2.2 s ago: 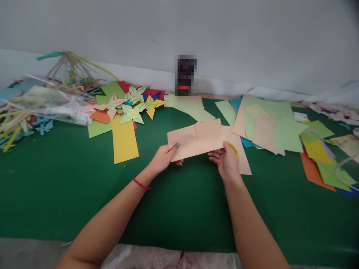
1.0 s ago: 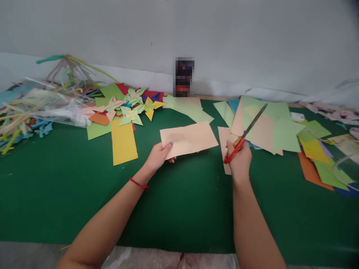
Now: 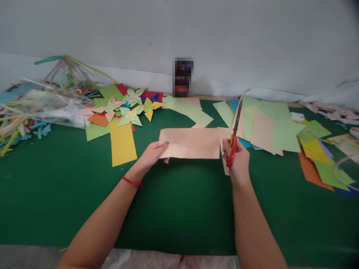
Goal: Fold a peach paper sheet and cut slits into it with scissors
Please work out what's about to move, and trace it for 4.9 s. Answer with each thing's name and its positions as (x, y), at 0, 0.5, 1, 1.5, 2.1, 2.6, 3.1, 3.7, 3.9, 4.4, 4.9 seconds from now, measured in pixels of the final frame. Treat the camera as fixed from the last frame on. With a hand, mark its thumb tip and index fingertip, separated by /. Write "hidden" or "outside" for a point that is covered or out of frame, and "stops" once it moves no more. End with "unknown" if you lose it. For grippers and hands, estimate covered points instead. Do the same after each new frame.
peach paper sheet: (188, 143) (186, 126) (179, 109) (176, 99) (194, 116) (194, 117) stops
scissors with red and yellow handles: (234, 137) (209, 142) (206, 148) (199, 150) stops
left hand: (172, 143)/(170, 154) (174, 130)/(174, 136) (163, 117)/(165, 124) (160, 109)/(162, 118) (177, 120)/(175, 132) (178, 121)/(176, 133) (178, 121)/(177, 133) (178, 121)/(175, 134) (178, 121)/(174, 134) stops
right hand: (223, 140)/(224, 142) (212, 145)/(199, 149) (213, 146)/(198, 159) (200, 151)/(194, 162) (200, 151)/(196, 161) (201, 151)/(196, 161) (201, 151)/(195, 162) (201, 150)/(196, 163) (200, 151)/(197, 163) (200, 152)/(196, 164) (198, 153)/(198, 164)

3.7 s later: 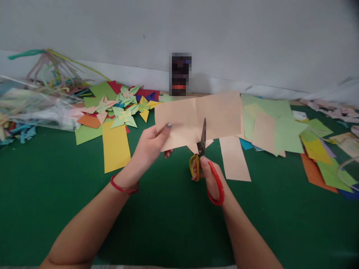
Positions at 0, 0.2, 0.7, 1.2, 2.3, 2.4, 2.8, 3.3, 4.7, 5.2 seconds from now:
peach paper sheet: (192, 122) (192, 122) (192, 122) (190, 122) (190, 122) (190, 122) (190, 122) (189, 122) (187, 130) (187, 131)
left hand: (175, 125)/(171, 141) (175, 125)/(170, 140) (174, 125)/(170, 140) (173, 125)/(167, 140) (172, 125)/(167, 140) (172, 125)/(167, 140) (173, 125)/(167, 139) (172, 125)/(168, 139) (174, 134)/(175, 144) (176, 137)/(174, 150)
right hand: (201, 157)/(196, 170) (200, 157)/(196, 170) (199, 158)/(196, 171) (198, 159)/(197, 171) (198, 158)/(200, 173) (198, 158)/(200, 173) (197, 157)/(201, 173) (197, 158)/(202, 173) (194, 159)/(193, 168) (196, 158)/(195, 169)

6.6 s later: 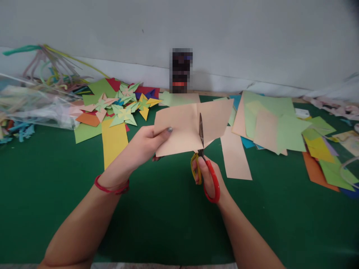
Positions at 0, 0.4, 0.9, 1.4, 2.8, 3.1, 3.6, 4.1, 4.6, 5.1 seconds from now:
peach paper sheet: (188, 129) (189, 128) (188, 129) (187, 128) (188, 134) (189, 138) (191, 142) stops
scissors with red and yellow handles: (201, 153) (202, 153) (202, 153) (202, 154) (204, 155) (206, 156) (208, 152) stops
left hand: (175, 131)/(167, 147) (176, 133)/(168, 148) (176, 133)/(167, 148) (175, 133)/(168, 147) (177, 137)/(171, 150) (179, 141)/(172, 154) (180, 146)/(177, 156) (180, 146)/(177, 156) (181, 146)/(176, 156) (180, 145)/(179, 154)
right hand: (198, 157)/(195, 169) (199, 157)/(197, 169) (197, 157)/(199, 170) (196, 158)/(200, 171) (195, 162)/(188, 160) (193, 162)/(188, 158) (194, 159)/(189, 165) (198, 157)/(194, 172) (199, 157)/(196, 171) (199, 157)/(198, 169)

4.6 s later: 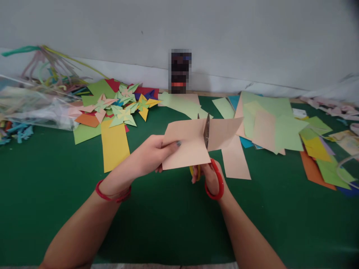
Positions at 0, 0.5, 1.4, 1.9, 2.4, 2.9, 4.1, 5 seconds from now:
peach paper sheet: (191, 143) (190, 142) (190, 143) (189, 143) (188, 143) (187, 143) (188, 149) (189, 150)
left hand: (181, 147)/(176, 156) (180, 146)/(179, 154) (181, 146)/(178, 154) (181, 146)/(178, 155) (182, 139)/(180, 148) (176, 135)/(173, 146) (178, 141)/(178, 150) (181, 142)/(179, 151)

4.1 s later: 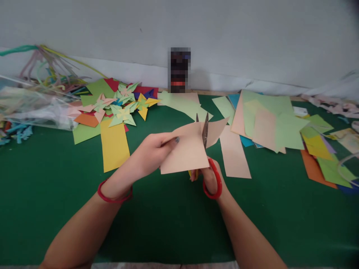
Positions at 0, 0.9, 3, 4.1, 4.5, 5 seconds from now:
peach paper sheet: (187, 149) (189, 150) (188, 149) (187, 156) stops
left hand: (178, 141)/(178, 149) (181, 142)/(179, 151) (179, 141)/(179, 148) (180, 145)/(177, 155) stops

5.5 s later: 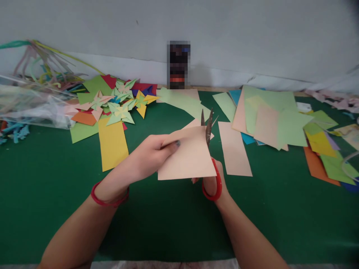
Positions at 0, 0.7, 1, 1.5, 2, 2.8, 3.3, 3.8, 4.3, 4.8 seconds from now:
peach paper sheet: (188, 154) (186, 154) (186, 154) (184, 154) (184, 154) (181, 153) (180, 153) (180, 153) (185, 146) (193, 140)
scissors with red and yellow handles: (208, 146) (207, 146) (206, 147) (206, 148) (206, 148) (205, 150) (204, 150) (203, 150) (227, 142) (232, 140)
left hand: (181, 145)/(181, 153) (180, 144)/(178, 153) (178, 144)/(176, 154) (177, 143)/(176, 153) (177, 143)/(176, 154) (175, 143)/(179, 148) (174, 142)/(174, 150) (176, 142)/(176, 150) (179, 143)/(181, 136) (186, 150)/(185, 139)
right hand: (194, 158)/(194, 169) (196, 158)/(194, 168) (195, 158)/(195, 168) (197, 157)/(196, 169) (197, 157)/(196, 170) (197, 156)/(198, 170) (197, 157)/(198, 170) (196, 157)/(200, 171) (216, 140)/(213, 152) (216, 143)/(220, 146)

